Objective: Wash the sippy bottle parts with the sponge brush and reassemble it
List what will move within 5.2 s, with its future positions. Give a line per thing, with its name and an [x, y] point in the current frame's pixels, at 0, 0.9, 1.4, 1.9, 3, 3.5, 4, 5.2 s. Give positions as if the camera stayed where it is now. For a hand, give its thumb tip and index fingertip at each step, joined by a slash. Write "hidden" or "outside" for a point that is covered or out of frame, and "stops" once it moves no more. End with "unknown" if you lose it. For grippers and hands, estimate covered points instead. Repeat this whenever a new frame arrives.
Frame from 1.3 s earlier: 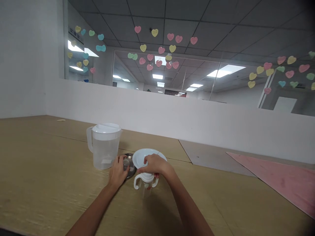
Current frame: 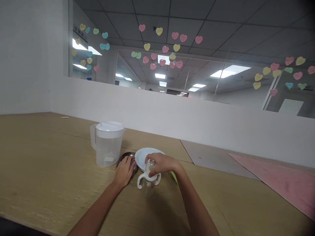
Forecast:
white collar with nipple and straw: [151, 172] [151, 173] [152, 173] [151, 171] [149, 169] [150, 169] [147, 169] [159, 146]
left hand: [134, 162]/[135, 159] [145, 179]/[143, 175] [148, 184]/[142, 175] [145, 179]/[142, 177] [145, 178]/[141, 178] [145, 179]/[142, 177] [149, 187]/[148, 174] [149, 188]/[148, 170]
right hand: [150, 176]/[146, 163] [148, 179]/[146, 164] [146, 175]/[147, 163] [148, 178]/[143, 164] [150, 160]/[154, 161] [143, 172]/[150, 169] [147, 177]/[145, 167] [162, 138]/[161, 137]

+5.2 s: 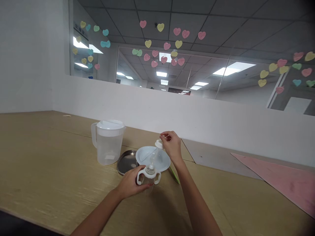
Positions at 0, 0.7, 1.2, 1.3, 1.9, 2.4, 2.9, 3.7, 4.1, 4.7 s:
white collar with nipple and straw: [159, 144] [159, 160] [156, 164] [156, 165] [153, 162] [157, 152] [158, 151] [161, 145] stops
right hand: [163, 136]/[161, 136] [160, 152]/[159, 153] [152, 158]/[153, 159] [149, 162]/[149, 158] [155, 170]/[147, 157] [157, 155]/[158, 145] [159, 154]/[161, 146] [156, 148]/[164, 142] [158, 145]/[164, 143] [155, 147]/[164, 145]

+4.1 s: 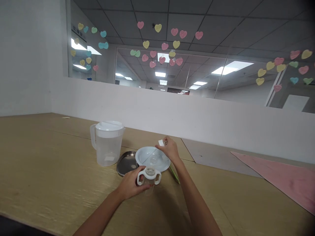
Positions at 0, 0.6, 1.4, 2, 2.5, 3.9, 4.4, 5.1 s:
white collar with nipple and straw: [161, 143] [160, 143] [157, 146] [157, 145] [156, 143] [154, 143] [155, 144] [153, 142]
right hand: [157, 146]/[164, 143] [154, 148]/[163, 145] [152, 151]/[159, 145] [152, 148]/[160, 146] [153, 145]/[159, 141] [149, 146]/[156, 143] [150, 142]/[156, 142] [150, 146]/[153, 138]

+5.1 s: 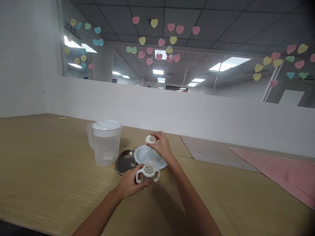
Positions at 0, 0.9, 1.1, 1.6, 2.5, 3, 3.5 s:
white collar with nipple and straw: [151, 140] [153, 140] [152, 143] [152, 145] [152, 145] [153, 156] [153, 158]
right hand: [148, 144]/[151, 136] [155, 136]/[157, 140] [155, 139]/[156, 142] [155, 146]/[154, 145] [157, 145]/[155, 144] [158, 152]/[155, 155] [156, 155]/[152, 156]

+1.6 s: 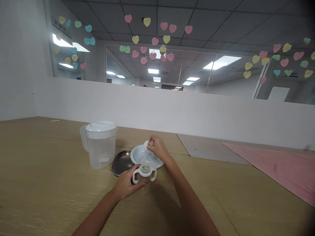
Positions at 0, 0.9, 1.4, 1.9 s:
white collar with nipple and straw: [148, 145] [148, 144] [150, 155] [149, 157]
right hand: [151, 145]/[150, 144] [153, 144]/[151, 143] [154, 152]/[152, 155] [153, 154]/[149, 156]

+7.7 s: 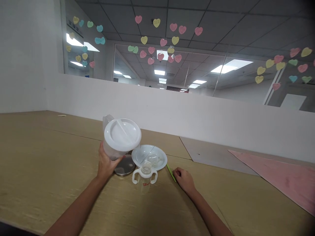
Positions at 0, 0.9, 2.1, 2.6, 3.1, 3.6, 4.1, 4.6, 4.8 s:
translucent pitcher with white lid: [120, 140] [123, 141] [101, 136] [103, 139] [104, 141] stops
left hand: [123, 155]/[102, 141] [124, 156]/[105, 140] [112, 150]/[91, 143] unknown

